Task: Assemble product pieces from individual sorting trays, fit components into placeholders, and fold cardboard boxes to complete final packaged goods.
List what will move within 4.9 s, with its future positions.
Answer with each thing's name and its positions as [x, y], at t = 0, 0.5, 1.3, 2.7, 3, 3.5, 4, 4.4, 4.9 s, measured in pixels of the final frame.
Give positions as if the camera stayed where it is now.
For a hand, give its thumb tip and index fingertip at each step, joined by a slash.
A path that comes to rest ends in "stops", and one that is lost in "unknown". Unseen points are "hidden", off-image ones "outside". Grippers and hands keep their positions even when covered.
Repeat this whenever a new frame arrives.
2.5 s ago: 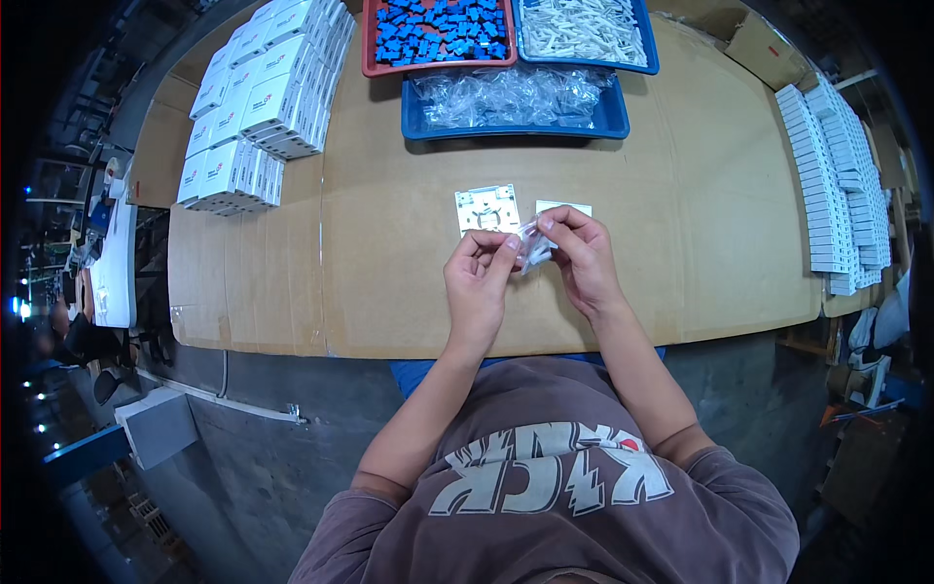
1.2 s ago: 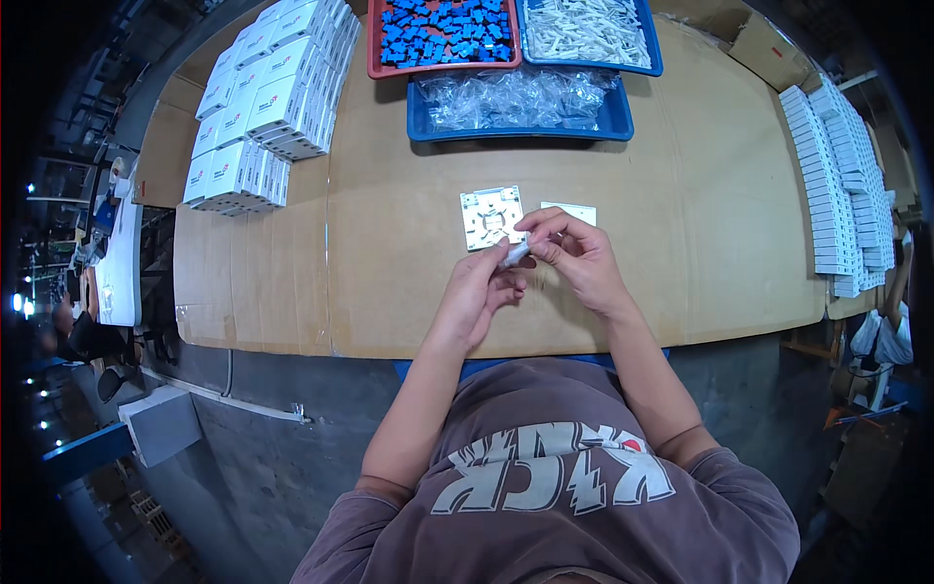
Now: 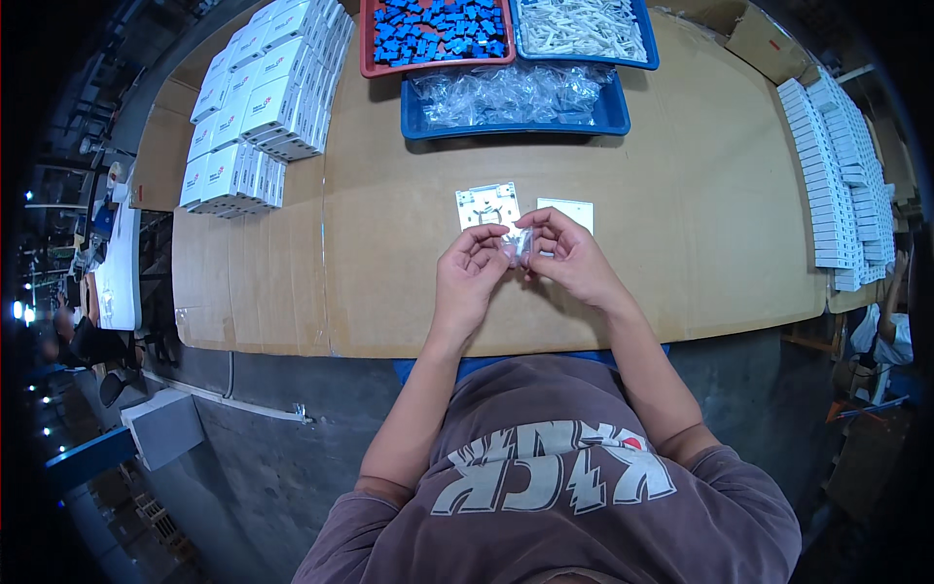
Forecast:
small clear plastic bag of parts: [515, 244] [514, 244] [512, 241] [513, 243] [501, 217] [491, 217] [488, 225] [489, 227] [494, 214]
left hand: [508, 247]/[505, 232] [499, 241]/[496, 222] [510, 252]/[498, 219] [505, 257]/[502, 238] [491, 231]/[491, 214] [480, 224]/[478, 215] [475, 236]/[477, 226] [481, 251]/[475, 232] [490, 248]/[464, 192]
right hand: [524, 254]/[521, 226] [525, 250]/[519, 223] [530, 254]/[518, 218] [531, 242]/[523, 228] [521, 216]/[513, 204] [513, 220]/[510, 214] [515, 227]/[515, 224] [514, 232]/[512, 224] [522, 225]/[512, 218]

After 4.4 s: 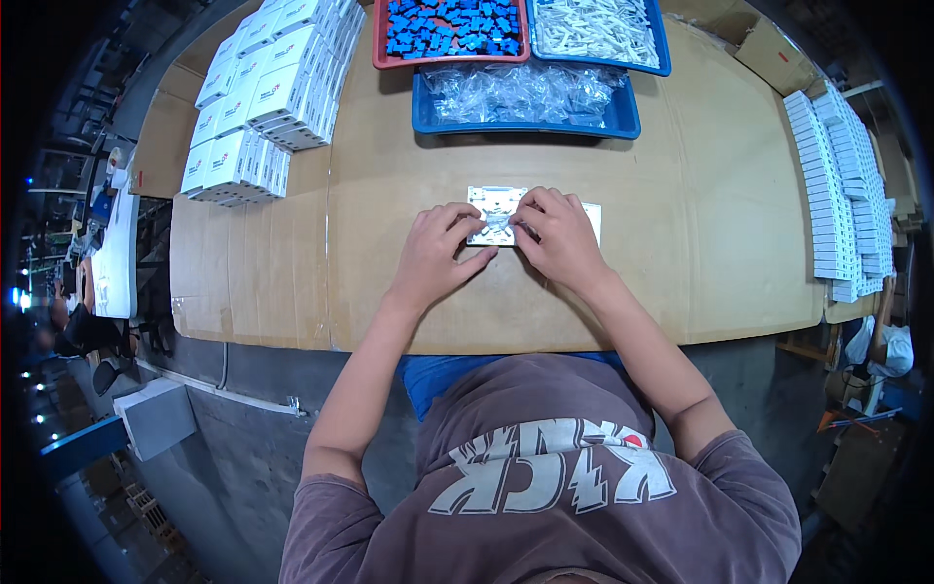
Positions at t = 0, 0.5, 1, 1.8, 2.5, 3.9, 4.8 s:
small blue connector: hidden hidden hidden outside outside [511, 193] [482, 197]
left hand: [487, 249]/[482, 230] [497, 246]/[473, 189] [499, 246]/[473, 193] [503, 251]/[462, 188] [497, 254]/[464, 196] [494, 246]/[468, 186] [495, 248]/[473, 184]
right hand: [521, 231]/[519, 223] [529, 224]/[519, 217] [523, 226]/[513, 219] outside outside [513, 205]/[517, 188] [496, 209]/[491, 191]

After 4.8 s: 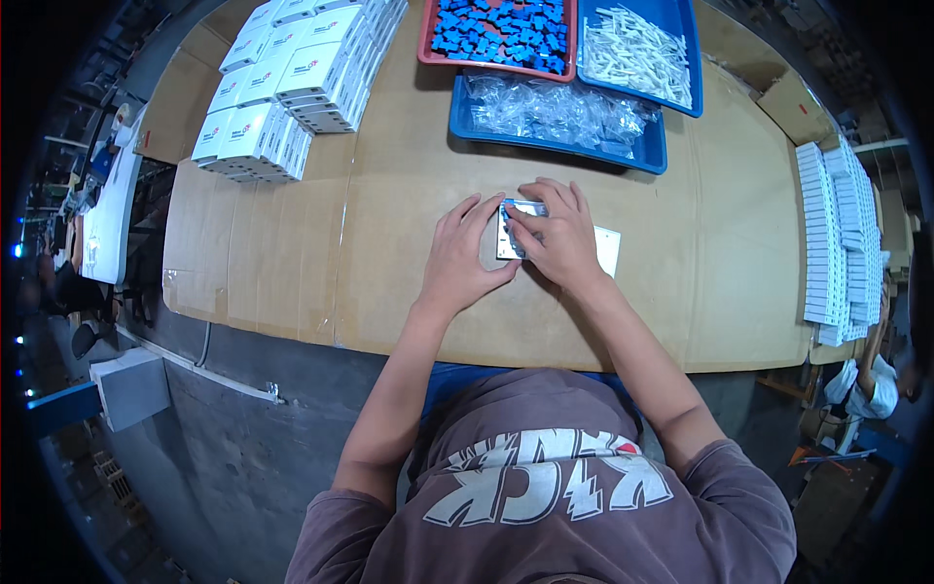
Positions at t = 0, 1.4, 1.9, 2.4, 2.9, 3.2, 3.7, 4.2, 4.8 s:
small clear plastic bag of parts: [518, 238] [509, 253] [543, 278] [548, 276] [544, 275] [545, 274] [545, 277] [540, 282] [536, 281]
white square plastic casing base: [522, 231] [512, 258] [547, 278] [551, 278] [548, 277] [549, 277] [549, 281] [544, 285] [540, 283]
white square lid with logo: [603, 253] [616, 249] [618, 242] [575, 247] [561, 260] [564, 259] [565, 260] [563, 268] [551, 264]
small blue connector: [506, 212] [541, 253] [572, 295] [579, 296] [573, 295] [573, 295] [572, 296] [565, 301] [564, 300]
left hand: [513, 263]/[501, 198] [479, 250]/[482, 207] [507, 242]/[567, 247] [508, 237]/[565, 241] [512, 236]/[562, 237] [516, 237]/[564, 238] [522, 240]/[564, 244] [519, 244]/[558, 249] [505, 243]/[548, 244]
right hand: [520, 226]/[516, 207] [597, 265]/[620, 219] [637, 216]/[585, 189] [576, 245]/[548, 224] [553, 256]/[532, 237] [553, 254]/[528, 244] [544, 246]/[529, 250] [535, 253]/[540, 283] [533, 256]/[514, 250]

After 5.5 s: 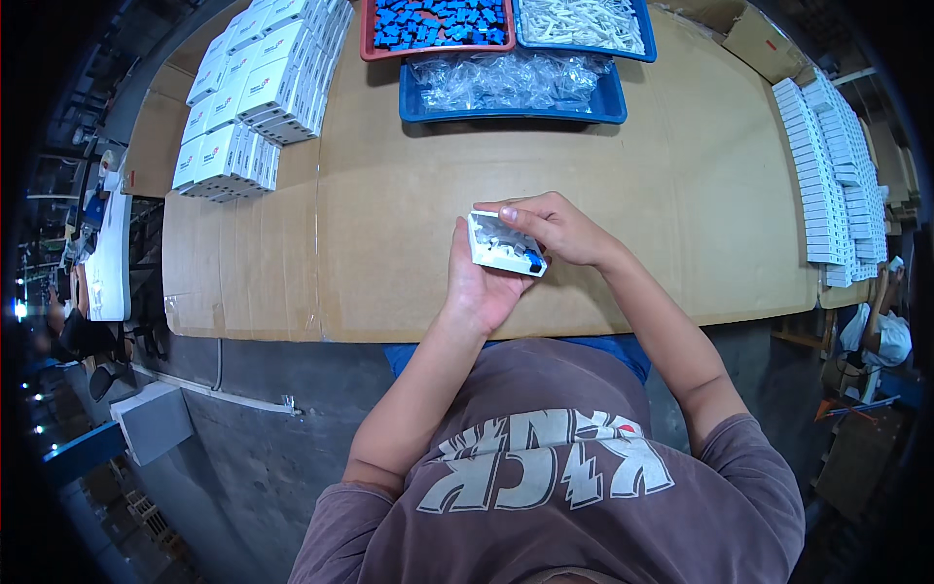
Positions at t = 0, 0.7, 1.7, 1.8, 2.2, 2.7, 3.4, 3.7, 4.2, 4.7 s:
white square plastic casing base: [506, 247] [510, 254] [516, 248] [522, 247] [536, 236] [489, 207] [539, 230] [541, 248] [541, 250] [524, 240]
white square lid with logo: [504, 218] [507, 228] [522, 243] [526, 245] [543, 251] [501, 206] [541, 248] [544, 263] [543, 263] [531, 252]
left hand: [464, 215]/[509, 208] [474, 216]/[518, 215] [488, 213]/[527, 208] [517, 227]/[531, 211] [548, 248]/[546, 195] [474, 212]/[473, 173] [548, 261]/[535, 203] [545, 275]/[544, 226] [546, 273]/[546, 227] [530, 263]/[527, 231]
right hand: [500, 214]/[482, 215] [499, 220]/[481, 221] [526, 244]/[545, 170] [527, 261]/[535, 182] [567, 226]/[544, 192] [525, 249]/[520, 236] [554, 253]/[552, 216] [557, 274]/[555, 227] [554, 271]/[555, 230] [546, 255]/[547, 224]

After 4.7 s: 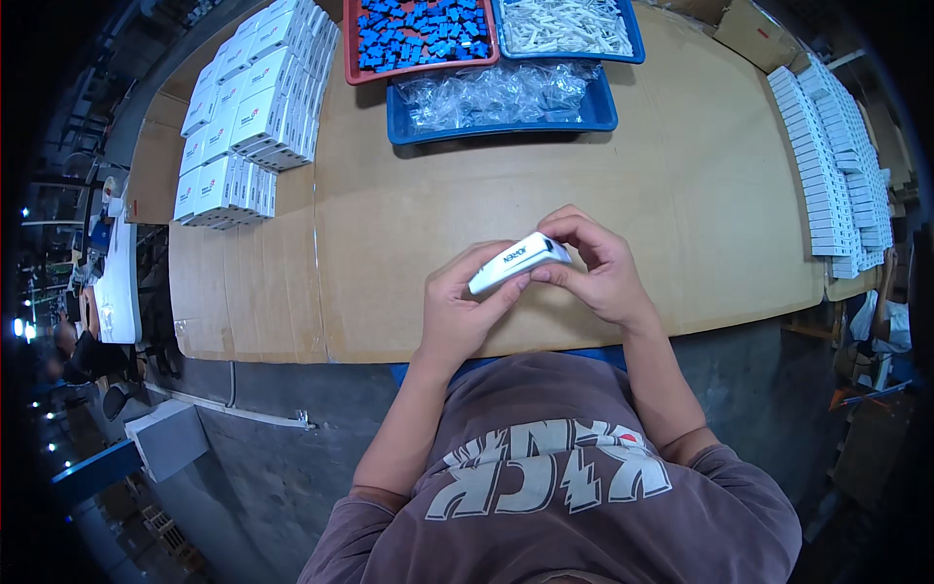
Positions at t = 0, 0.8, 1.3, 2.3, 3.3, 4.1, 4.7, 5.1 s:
white square plastic casing base: [515, 260] [528, 234] [517, 244] [625, 217] [832, 126] [818, 102] [808, 114] hidden
white square lid with logo: [522, 272] [528, 239] [517, 240] [631, 221] [832, 130] [819, 104] [809, 115] hidden
left hand: [522, 282]/[518, 250] [505, 244]/[507, 228] [511, 251]/[502, 231] [495, 276]/[497, 256] [489, 298]/[480, 272] [478, 310]/[463, 277] [517, 296]/[500, 268] [526, 287]/[512, 263]
right hand: [537, 275]/[537, 242] [574, 214]/[560, 195] [529, 259]/[538, 227] [614, 229]/[637, 183] [818, 113]/[841, 134] [805, 89]/[818, 104] [805, 107]/[810, 95] [708, 174]/[703, 163]

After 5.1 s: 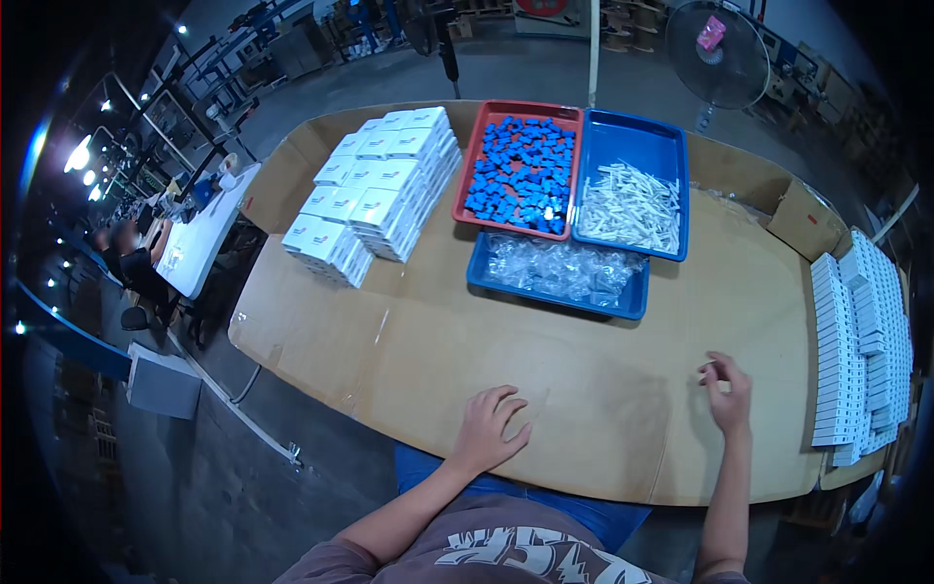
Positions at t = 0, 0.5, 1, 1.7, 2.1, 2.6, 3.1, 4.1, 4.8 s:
closed white casing with logo: [428, 115] [428, 115] [428, 115] [428, 115] [412, 113] [375, 93] [462, 300] [545, 414] [541, 414]
left hand: [527, 426]/[522, 404] [456, 409]/[454, 396] [380, 382]/[372, 371] [380, 391]/[370, 378] [379, 396]/[372, 384] [377, 393]/[371, 382] [380, 362]/[385, 350] [539, 394]/[560, 400] [533, 395]/[558, 399]
right hand: [713, 367]/[711, 356] [608, 398]/[611, 382] [452, 270]/[458, 254] [419, 106]/[427, 94] [413, 107]/[425, 98] [374, 90]/[376, 78] [458, 303]/[481, 262] [525, 441]/[553, 386] [522, 443]/[549, 391]

